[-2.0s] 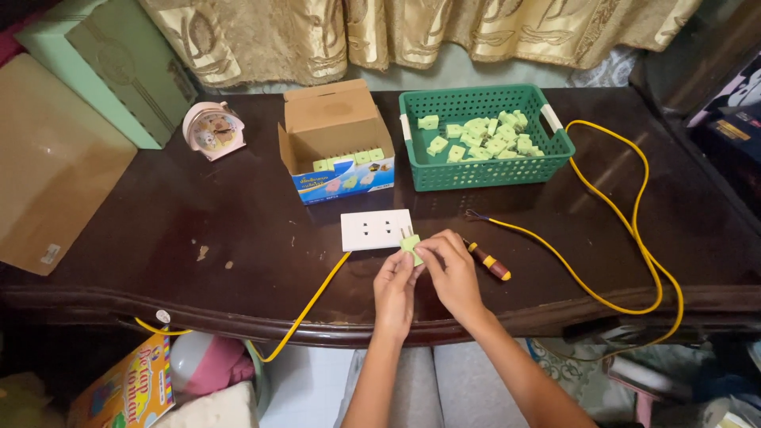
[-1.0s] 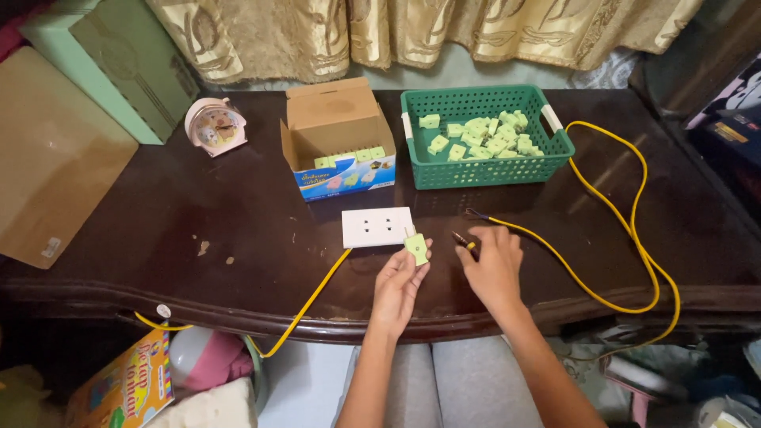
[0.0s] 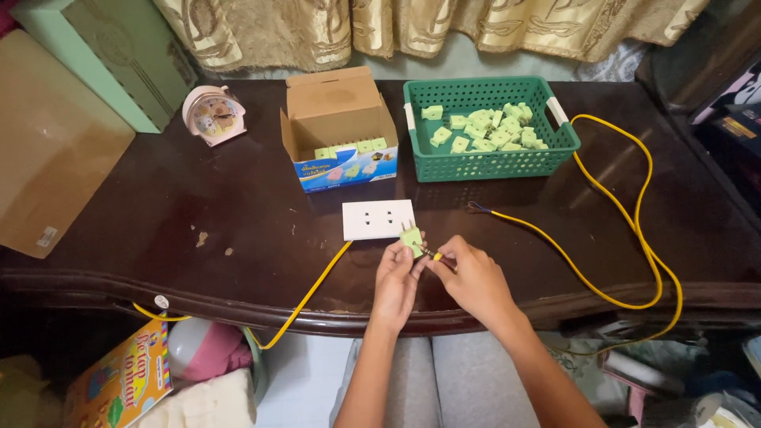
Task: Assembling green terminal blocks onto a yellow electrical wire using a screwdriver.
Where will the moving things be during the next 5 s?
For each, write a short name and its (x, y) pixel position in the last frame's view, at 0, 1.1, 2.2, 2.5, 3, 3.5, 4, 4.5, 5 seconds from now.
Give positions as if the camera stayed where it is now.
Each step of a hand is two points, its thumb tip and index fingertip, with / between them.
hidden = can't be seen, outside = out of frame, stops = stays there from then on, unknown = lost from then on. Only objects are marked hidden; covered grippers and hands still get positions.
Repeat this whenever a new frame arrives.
red and yellow screwdriver: (442, 259) (440, 256) (436, 265) (442, 274) (442, 278) (445, 283) (443, 281) (437, 283) (433, 284)
right hand: (433, 267)/(442, 256) (426, 260)/(428, 250) (435, 254)/(438, 281) (422, 270)/(432, 262) (432, 250)/(430, 278) (423, 268)/(432, 274) (433, 253)/(423, 276) (422, 259)/(424, 275) (424, 254)/(418, 275)

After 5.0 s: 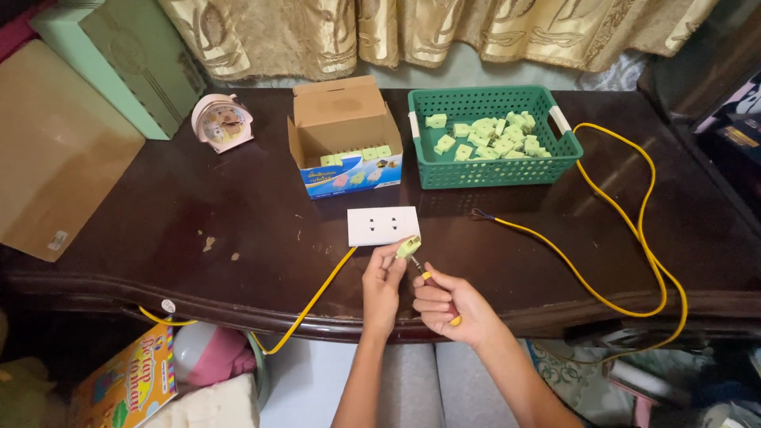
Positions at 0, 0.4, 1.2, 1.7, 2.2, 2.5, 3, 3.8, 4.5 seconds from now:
red and yellow screwdriver: (436, 291) (432, 294) (443, 288) (476, 253) stops
light green two-pin plug: (408, 247) (409, 247) (402, 246) (359, 143) hidden hidden hidden hidden hidden
left hand: (403, 259)/(405, 242) (402, 259)/(404, 243) (390, 251)/(393, 238) (361, 126)/(354, 123) (352, 159)/(343, 151) (358, 162)/(345, 162) (387, 140)/(367, 164) (389, 132)/(367, 149) (443, 140)/(444, 124)
right hand: (427, 262)/(421, 283) (417, 272)/(420, 283) (431, 264)/(420, 279) (470, 232)/(456, 250) stops

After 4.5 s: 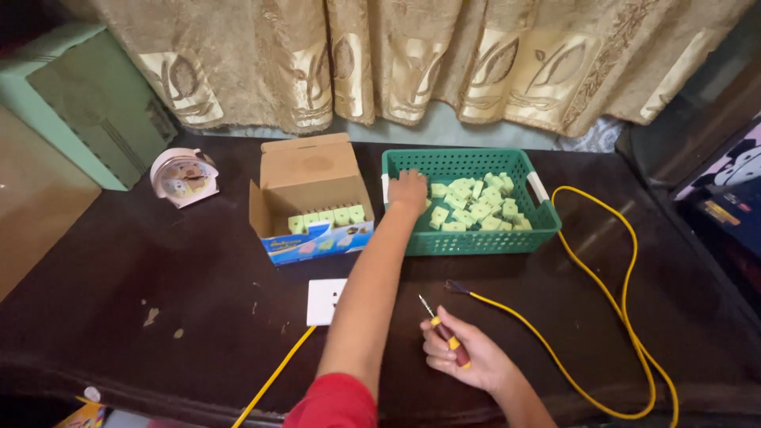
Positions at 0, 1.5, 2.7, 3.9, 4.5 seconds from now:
red and yellow screwdriver: (446, 334) (447, 334) (436, 332) (413, 340) (409, 335)
light green two-pin plug: hidden (423, 209) (401, 373) (400, 368) (397, 362)
left hand: (419, 199)/(421, 182) (431, 223)/(436, 201) (414, 385)/(399, 351) (407, 376)/(399, 354) (408, 371)/(400, 347)
right hand: (439, 310)/(423, 330) (441, 308)/(418, 324) (444, 320)/(448, 307) (409, 334)/(420, 321) (415, 324)/(411, 306)

